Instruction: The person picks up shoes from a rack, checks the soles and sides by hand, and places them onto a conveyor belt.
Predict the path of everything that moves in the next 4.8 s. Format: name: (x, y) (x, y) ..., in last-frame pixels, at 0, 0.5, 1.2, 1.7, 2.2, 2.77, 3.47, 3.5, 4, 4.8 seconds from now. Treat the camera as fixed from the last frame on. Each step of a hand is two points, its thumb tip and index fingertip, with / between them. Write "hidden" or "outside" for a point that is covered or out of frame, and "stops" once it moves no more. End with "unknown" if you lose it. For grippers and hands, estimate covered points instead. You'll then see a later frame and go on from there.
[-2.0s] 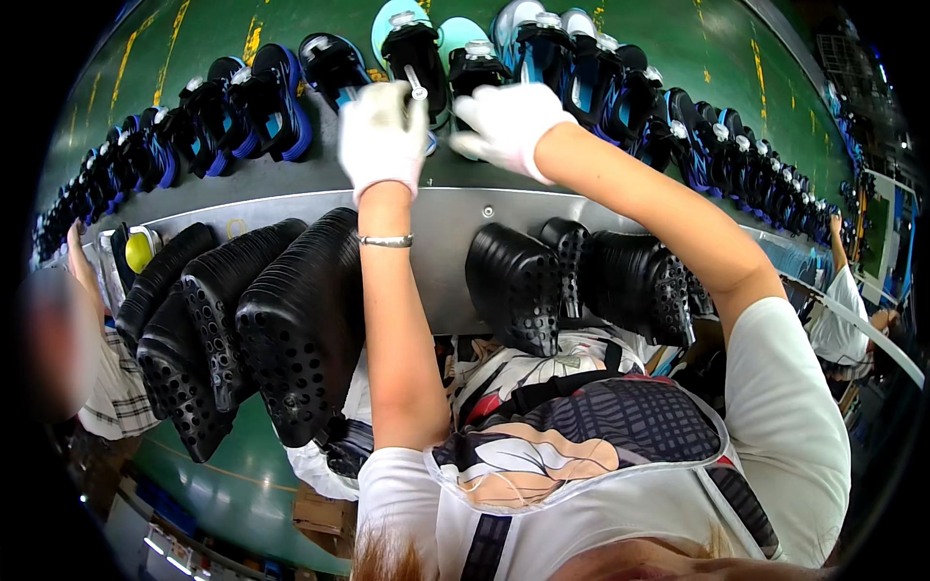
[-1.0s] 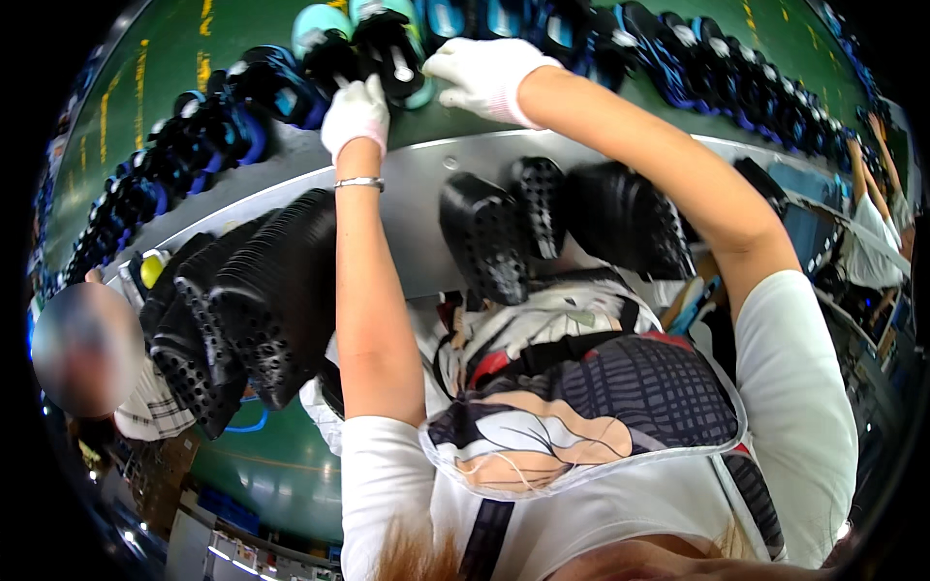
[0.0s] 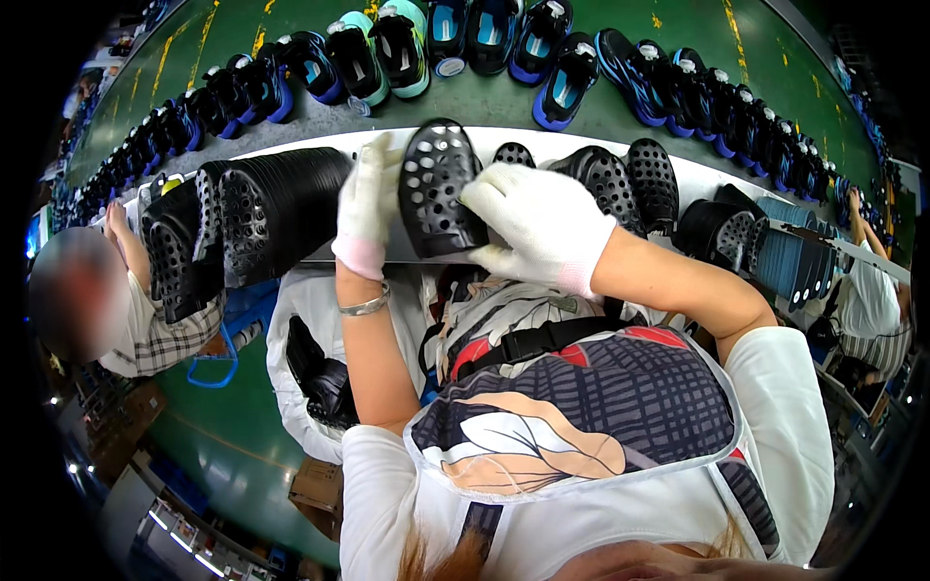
mint green and black sneaker: (357, 61) (357, 61) (348, 50) (349, 52) (346, 64) (314, 65) stops
mint green and black sneaker: (403, 49) (403, 49) (403, 49) (403, 49) (403, 49) (403, 49) (403, 49) (403, 49) (403, 49) (357, 42)
black perforated shoe insert: (442, 186) (385, 110) (356, 52) hidden hidden hidden hidden hidden hidden hidden
black perforated shoe insert: (513, 163) (513, 163) (513, 163) (513, 163) (513, 163) (515, 184) (464, 154) (449, 149) (380, 82) (361, 53)
left hand: (372, 146)/(402, 137) (350, 80)/(377, 82) (387, 80)/(380, 77) (391, 82)/(390, 87) (387, 83)/(385, 83) (363, 107)/(347, 96) (414, 114)/(446, 115) (410, 112)/(456, 113) (360, 74)/(373, 68) (382, 81)/(381, 85)
right hand: (484, 243)/(490, 206) (398, 118)/(427, 109) (371, 51)/(391, 45) (360, 60)/(361, 57) (344, 33)/(350, 35) (523, 231)/(523, 208) (504, 208)/(495, 173) (496, 201)/(484, 166) (398, 109)/(429, 89) (357, 54)/(365, 52)

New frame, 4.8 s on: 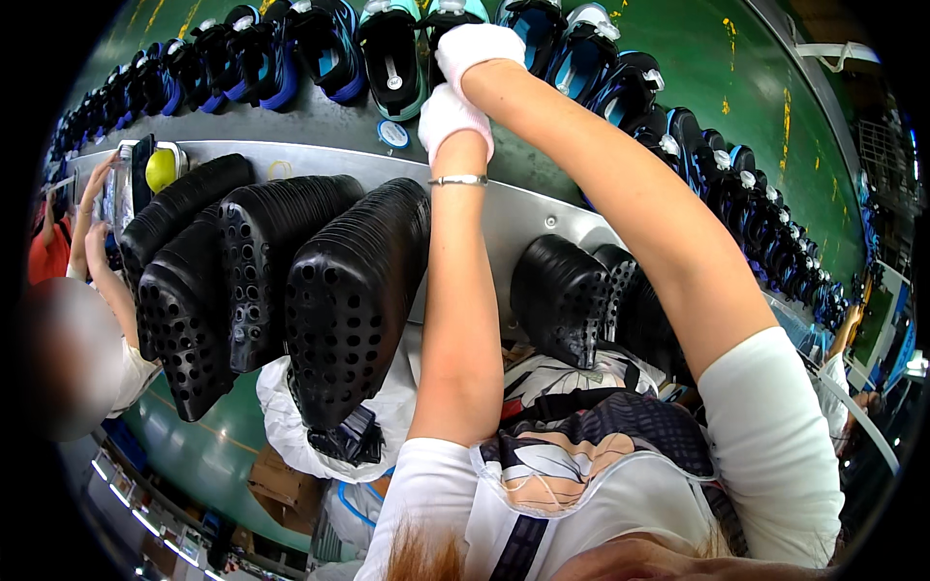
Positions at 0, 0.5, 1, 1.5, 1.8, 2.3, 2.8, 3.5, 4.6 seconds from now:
mint green and black sneaker: (455, 44) (449, 48) (419, 54) stops
white, black and teal sneaker: (530, 32) (530, 32) (515, 30) (562, 81) (539, 94) (540, 96) (594, 175) (594, 175) (477, 66)
white, black and teal sneaker: (583, 55) (583, 55) (566, 56) (586, 91) (572, 94) (560, 96) (544, 87) stops
black perforated shoe insert: (577, 318) (577, 318) (577, 318) (577, 318) (577, 318) (577, 318) (573, 308) (588, 317) (480, 78)
left hand: (466, 101)/(459, 103) (462, 104)/(457, 104) (508, 83)/(499, 59) (571, 122)/(545, 101) (519, 46)/(498, 42) (512, 31)/(494, 36) (471, 156)/(460, 139) (556, 246)/(593, 236) (508, 124)/(491, 122)
right hand: (450, 60)/(455, 57) (444, 53)/(436, 44) (537, 113)/(543, 99) (610, 157)/(599, 139) (600, 156)/(593, 141) (592, 151)/(582, 131) (570, 355)/(581, 318) (600, 355)/(609, 316) (492, 89)/(493, 80)

